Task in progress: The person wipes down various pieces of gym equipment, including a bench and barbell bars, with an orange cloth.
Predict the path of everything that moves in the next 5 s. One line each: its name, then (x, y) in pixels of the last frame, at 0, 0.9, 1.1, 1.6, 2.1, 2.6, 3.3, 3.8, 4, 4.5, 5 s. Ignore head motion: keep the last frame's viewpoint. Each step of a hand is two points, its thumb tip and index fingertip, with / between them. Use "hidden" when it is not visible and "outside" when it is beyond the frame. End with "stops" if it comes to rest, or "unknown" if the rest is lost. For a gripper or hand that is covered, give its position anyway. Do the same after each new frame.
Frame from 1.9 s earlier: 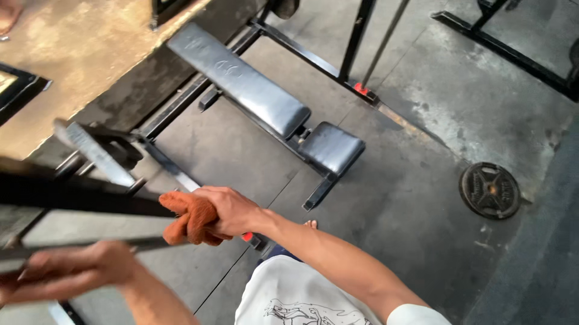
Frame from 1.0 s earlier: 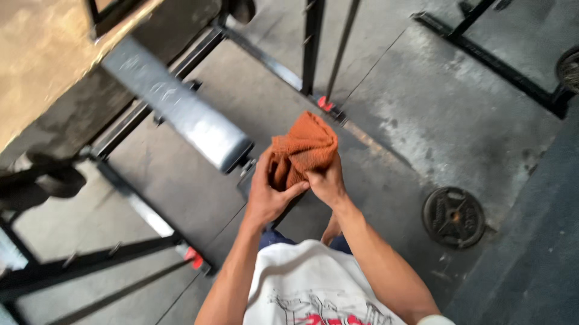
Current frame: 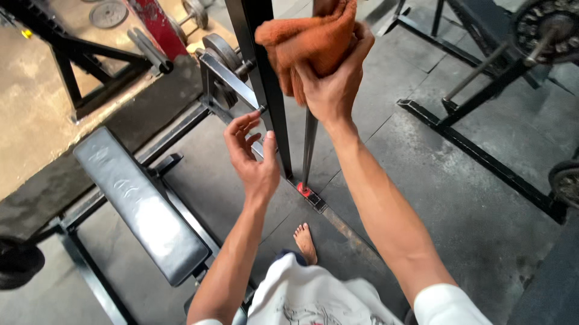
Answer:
orange cleaning cloth: (306, 43) (315, 100) (311, 112) (303, 86) (299, 118) (309, 147) (260, 73) (249, 84) (257, 36) outside outside
left hand: (270, 133)/(252, 118) (336, 100)/(308, 92) (338, 111)/(295, 114) (323, 81)/(299, 80) (312, 111)/(291, 118) (321, 133)/(310, 152) (273, 90)/(250, 67) (266, 86)/(251, 87) (267, 36)/(259, 39) outside outside
right hand: (298, 63)/(347, 34) (303, 122)/(315, 88) (321, 131)/(317, 96) (366, 104)/(345, 90) (359, 109)/(345, 99) (361, 71)/(347, 69) (365, 54)/(361, 57) (373, 20)/(371, 26) (350, 0)/(348, 6) outside outside

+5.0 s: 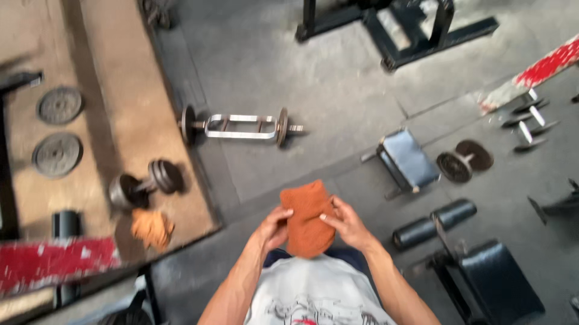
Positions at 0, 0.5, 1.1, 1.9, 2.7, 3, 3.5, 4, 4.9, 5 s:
orange cleaning cloth: (308, 218) (345, 93) outside outside outside outside outside outside outside outside
left hand: (297, 211)/(300, 204) (333, 106)/(310, 87) outside outside outside outside outside outside outside outside
right hand: (316, 218)/(317, 205) (362, 91)/(363, 82) outside outside outside outside outside outside outside outside

